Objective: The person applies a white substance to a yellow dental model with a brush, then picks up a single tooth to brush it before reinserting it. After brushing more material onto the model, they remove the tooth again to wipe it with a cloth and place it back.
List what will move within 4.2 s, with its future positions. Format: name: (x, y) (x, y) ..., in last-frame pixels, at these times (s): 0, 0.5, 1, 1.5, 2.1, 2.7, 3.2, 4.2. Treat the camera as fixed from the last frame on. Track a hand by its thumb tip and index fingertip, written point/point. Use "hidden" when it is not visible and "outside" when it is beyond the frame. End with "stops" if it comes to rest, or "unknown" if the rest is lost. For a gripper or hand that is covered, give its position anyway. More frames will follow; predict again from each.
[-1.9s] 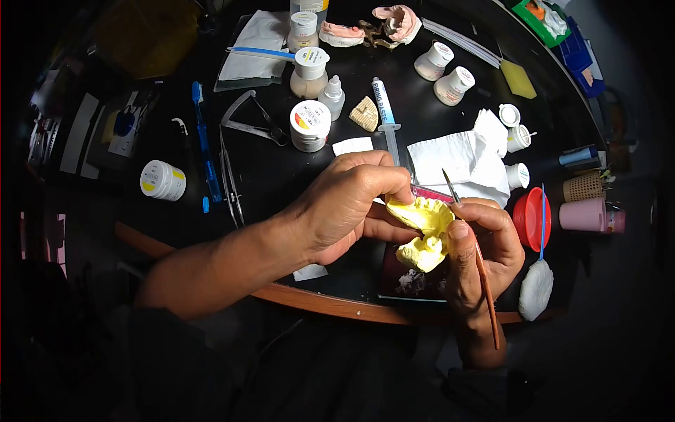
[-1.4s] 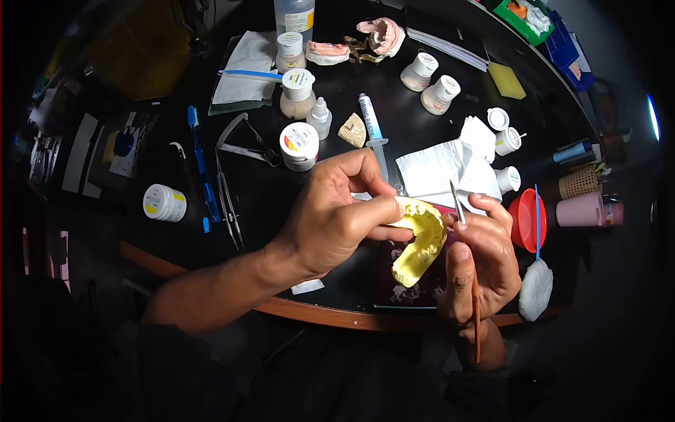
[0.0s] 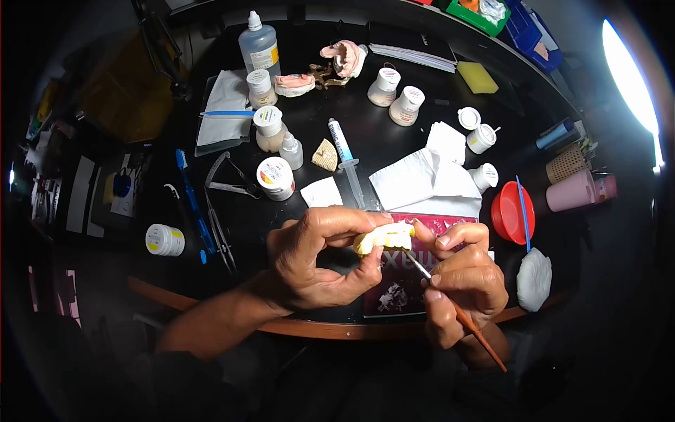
yellow dental model: (384, 237) (341, 181) (344, 181) (360, 193) (361, 213) (360, 219) (372, 214) (368, 221)
thin brush with orange-brown handle: (456, 308) (360, 307) (359, 297) stops
small piece of white tissue: (287, 300) (287, 300) (283, 302) (348, 256) (361, 199) (358, 203) (384, 196) (369, 205)
left hand: (376, 252)/(359, 216) (325, 168)/(297, 131) (333, 176)/(315, 140) (349, 196)/(338, 163) (356, 213)/(348, 170) (355, 215)/(349, 173) (362, 213)/(349, 171) (359, 215)/(356, 170)
right hand: (428, 287)/(435, 280) (357, 281)/(352, 270) (317, 315)/(305, 293) (368, 264)/(362, 251) (387, 226)/(377, 204) (386, 229)/(372, 208) (396, 217)/(397, 196) (392, 226)/(390, 205)

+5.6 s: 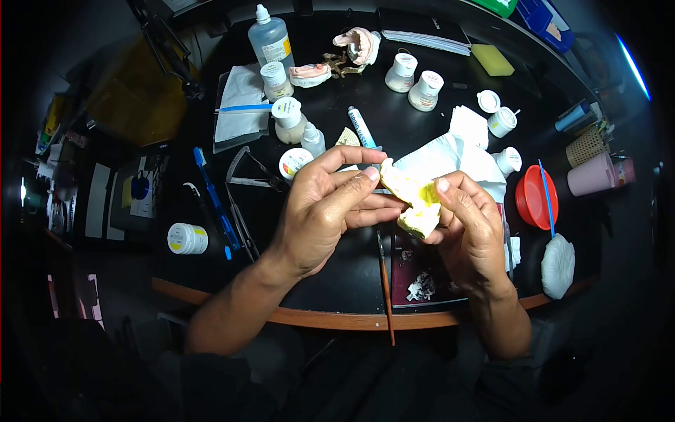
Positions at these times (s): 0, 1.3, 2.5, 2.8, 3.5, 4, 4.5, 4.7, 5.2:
yellow dental model: (413, 198) (429, 209) (411, 203) stops
left hand: (369, 170)/(383, 159) (395, 224)/(409, 188) (420, 254)/(406, 163) (418, 249)/(406, 163) (409, 244)/(409, 166) unknown
right hand: (446, 181)/(430, 190) (444, 197)/(436, 184) (437, 223)/(436, 213) (430, 226)/(426, 211) (421, 231)/(422, 218) stops

